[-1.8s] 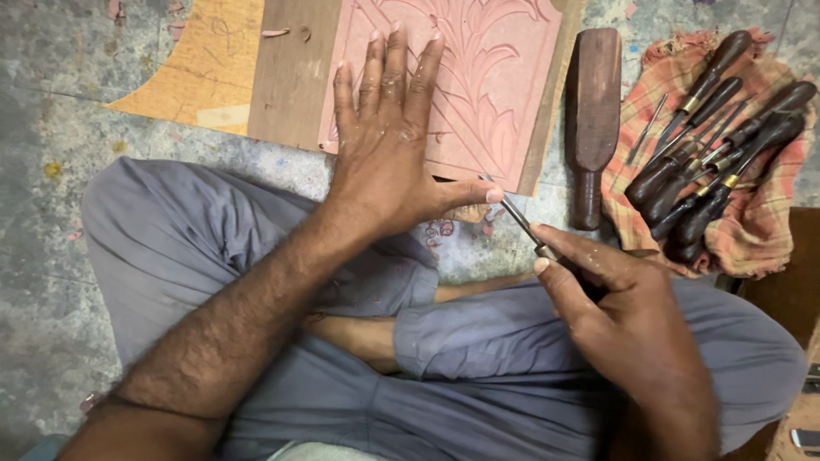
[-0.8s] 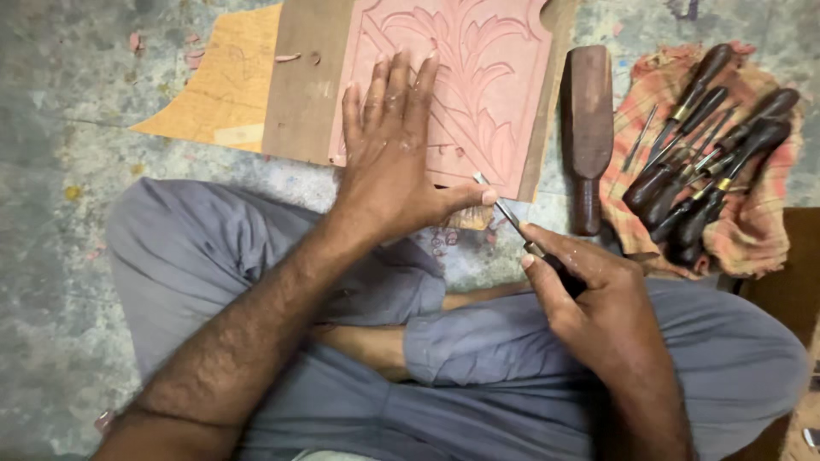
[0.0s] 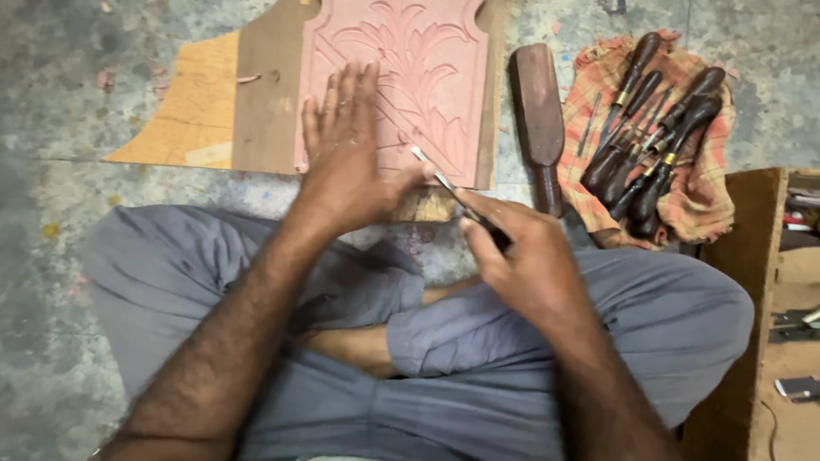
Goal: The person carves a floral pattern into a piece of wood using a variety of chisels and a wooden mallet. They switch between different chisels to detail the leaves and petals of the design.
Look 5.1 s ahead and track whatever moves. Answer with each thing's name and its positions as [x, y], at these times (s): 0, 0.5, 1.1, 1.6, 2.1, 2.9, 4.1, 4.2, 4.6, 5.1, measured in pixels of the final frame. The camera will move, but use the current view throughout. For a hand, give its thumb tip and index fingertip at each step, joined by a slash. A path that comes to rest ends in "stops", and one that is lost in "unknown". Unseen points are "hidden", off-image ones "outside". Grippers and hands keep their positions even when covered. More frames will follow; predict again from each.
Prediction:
dark-handled carving chisel: [460, 202] [462, 203] [459, 191] [461, 200] [460, 194] [457, 194] [451, 189] [447, 187] [428, 174] [442, 188]
left hand: [430, 177]/[365, 60] [429, 175]/[371, 62] [423, 163]/[361, 59] [437, 170]/[352, 42] [435, 163]/[351, 37] [349, 67]/outside [429, 158]/[342, 34] [426, 155]/[338, 35] [414, 143]/[342, 34] [423, 157]/[340, 35]
right hand: [465, 227]/[466, 194] [468, 226]/[466, 196] [460, 212]/[458, 181] [467, 222]/[467, 193] [463, 214]/[461, 181] [466, 217]/[464, 187] [460, 207]/[456, 182] [454, 207]/[451, 181] [435, 194]/[434, 169] [449, 209]/[448, 181]

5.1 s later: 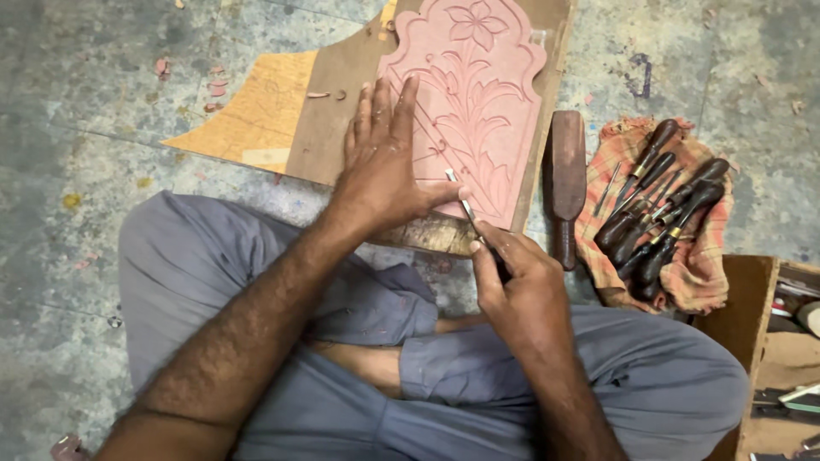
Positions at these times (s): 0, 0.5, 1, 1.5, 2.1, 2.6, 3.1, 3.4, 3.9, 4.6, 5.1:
dark-handled carving chisel: [475, 227] [500, 202] [484, 219] [477, 217] [474, 209] [457, 191] [455, 196] [498, 200] [478, 214] [455, 190] [441, 176]
left hand: [455, 194]/[403, 74] [455, 173]/[389, 48] [456, 182]/[394, 54] [455, 178]/[394, 53] [454, 172]/[395, 50] [439, 151]/[391, 47] [447, 167]/[393, 47] [430, 124]/[370, 7] [451, 175]/[390, 39] [439, 149]/[392, 39] [426, 136]/[392, 34]
right hand: [480, 247]/[481, 221] [493, 229]/[508, 188] [492, 248]/[499, 220] [486, 240]/[489, 214] [484, 233]/[486, 207] [465, 214]/[469, 190] [465, 219]/[469, 194] [503, 223]/[510, 200] [483, 236]/[484, 212] [463, 211]/[466, 188] [448, 197]/[453, 174]

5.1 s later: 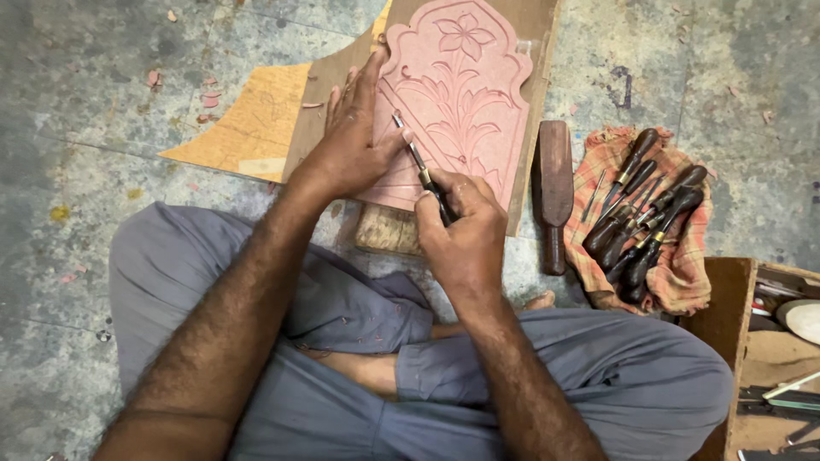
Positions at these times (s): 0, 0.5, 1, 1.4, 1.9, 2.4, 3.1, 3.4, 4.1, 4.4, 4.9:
dark-handled carving chisel: [424, 174] [460, 211] [455, 215] [454, 217] [442, 205] [431, 199] [424, 190] [414, 184] [437, 198] [441, 193] [446, 187]
left hand: [409, 140]/[376, 46] [389, 100]/[362, 30] [441, 178]/[384, 57] [439, 178]/[382, 58] [430, 164]/[382, 59] [423, 154]/[380, 61] [418, 152]/[373, 58] [415, 144]/[373, 57] [358, 71]/[329, 24] [430, 159]/[361, 52] [431, 157]/[363, 60]
right hand: [431, 194]/[435, 172] [471, 233]/[473, 209] [465, 238]/[465, 214] [462, 239]/[464, 214] [448, 228]/[451, 204] [437, 217]/[440, 195] [428, 213]/[432, 190] [417, 204]/[423, 183] [445, 218]/[450, 195] [443, 218]/[451, 195] [452, 209]/[461, 184]

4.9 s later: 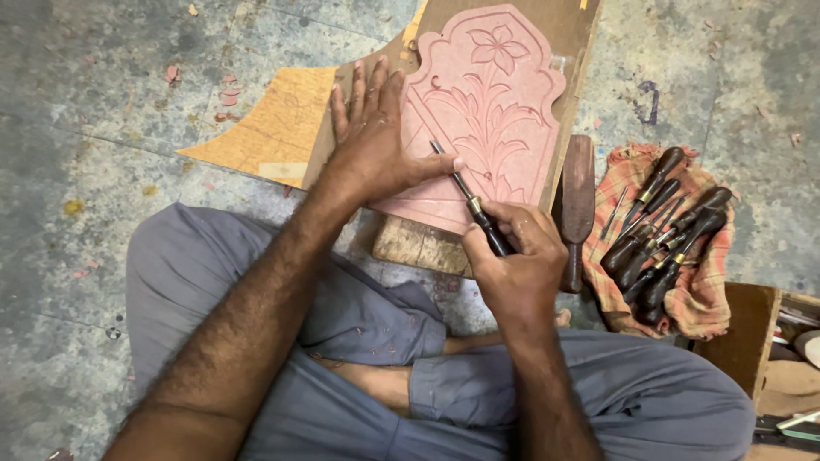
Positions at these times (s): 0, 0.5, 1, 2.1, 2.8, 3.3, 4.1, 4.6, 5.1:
dark-handled carving chisel: [473, 204] [475, 201] [470, 197] [458, 185] [513, 169] [486, 211] [518, 252] [538, 260] [600, 308]
pink carved panel on plywood backing: [471, 127] [471, 127] [471, 127] [471, 127] [473, 131] [504, 133] [521, 129] [526, 143] [526, 143]
left hand: [456, 171]/[392, 69] [456, 169]/[392, 71] [450, 154]/[395, 69] [443, 146]/[397, 71] [420, 104]/[389, 67] [399, 99]/[375, 88] [407, 106]/[379, 102] [425, 116]/[424, 98] [498, 207]/[484, 126]
right hand: [477, 227]/[489, 201] [480, 225]/[491, 200] [473, 218]/[484, 196] [464, 208]/[473, 187] [500, 197]/[520, 166] [479, 219]/[487, 194] [503, 257]/[519, 233] [531, 276]/[539, 255] [589, 319]/[597, 299]

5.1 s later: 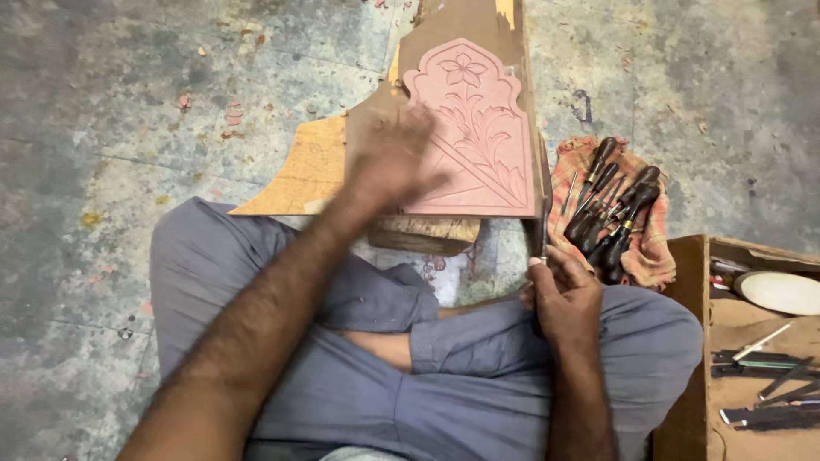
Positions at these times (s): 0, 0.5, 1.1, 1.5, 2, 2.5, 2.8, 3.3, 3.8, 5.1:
dark-handled carving chisel: [542, 254] [533, 256] [496, 253] [471, 251] [460, 244] [462, 243] [459, 243] [458, 245] [453, 234] [476, 218]
pink carved panel on plywood backing: [466, 132] [463, 134] [476, 137] [463, 128] [463, 128] [463, 128] [463, 128] [463, 128] [463, 128] [463, 113]
left hand: [451, 178]/[432, 115] [336, 120]/[324, 123] [351, 139]/[342, 146] [393, 155]/[357, 110] [452, 223]/[416, 129] [451, 228]/[410, 136] [450, 225]/[408, 137] [449, 224]/[408, 137] [443, 211]/[408, 129] [438, 188]/[401, 101]
right hand: [534, 262]/[539, 248] [523, 264]/[532, 249] [490, 277]/[502, 250] [476, 274]/[479, 247] [465, 266]/[468, 243] [470, 265]/[469, 242] [464, 263]/[466, 241] [463, 266]/[465, 245] [457, 255]/[460, 235] [482, 238]/[485, 216]

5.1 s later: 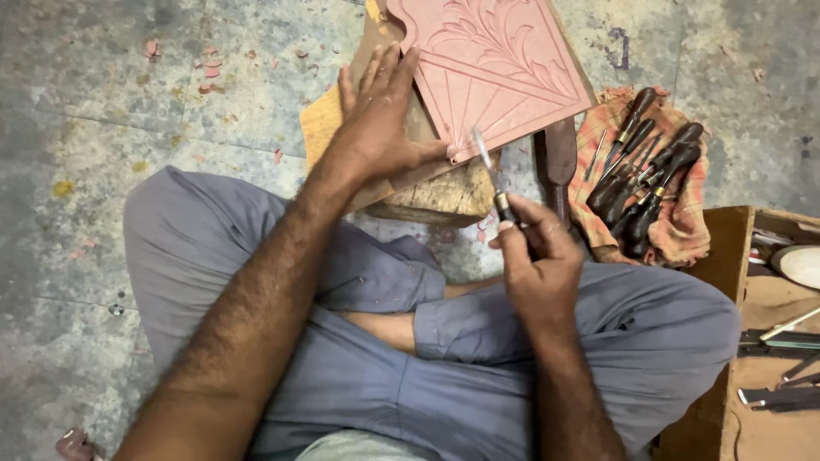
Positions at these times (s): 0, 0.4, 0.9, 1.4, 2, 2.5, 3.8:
dark-handled carving chisel: [500, 200] [476, 212] [480, 209] [475, 199] [473, 195] [491, 181] [469, 178]
left hand: [455, 158]/[410, 43] [458, 175]/[420, 31] [457, 178]/[423, 36] [458, 168]/[421, 29] [452, 162]/[417, 30] [439, 119]/[409, 14] [453, 149]/[422, 24]
right hand: [506, 224]/[511, 197] [482, 237]/[486, 212] [487, 236]/[489, 211] [481, 223]/[486, 198] [479, 221]/[482, 196] [495, 207]/[502, 182] [477, 202]/[481, 179]

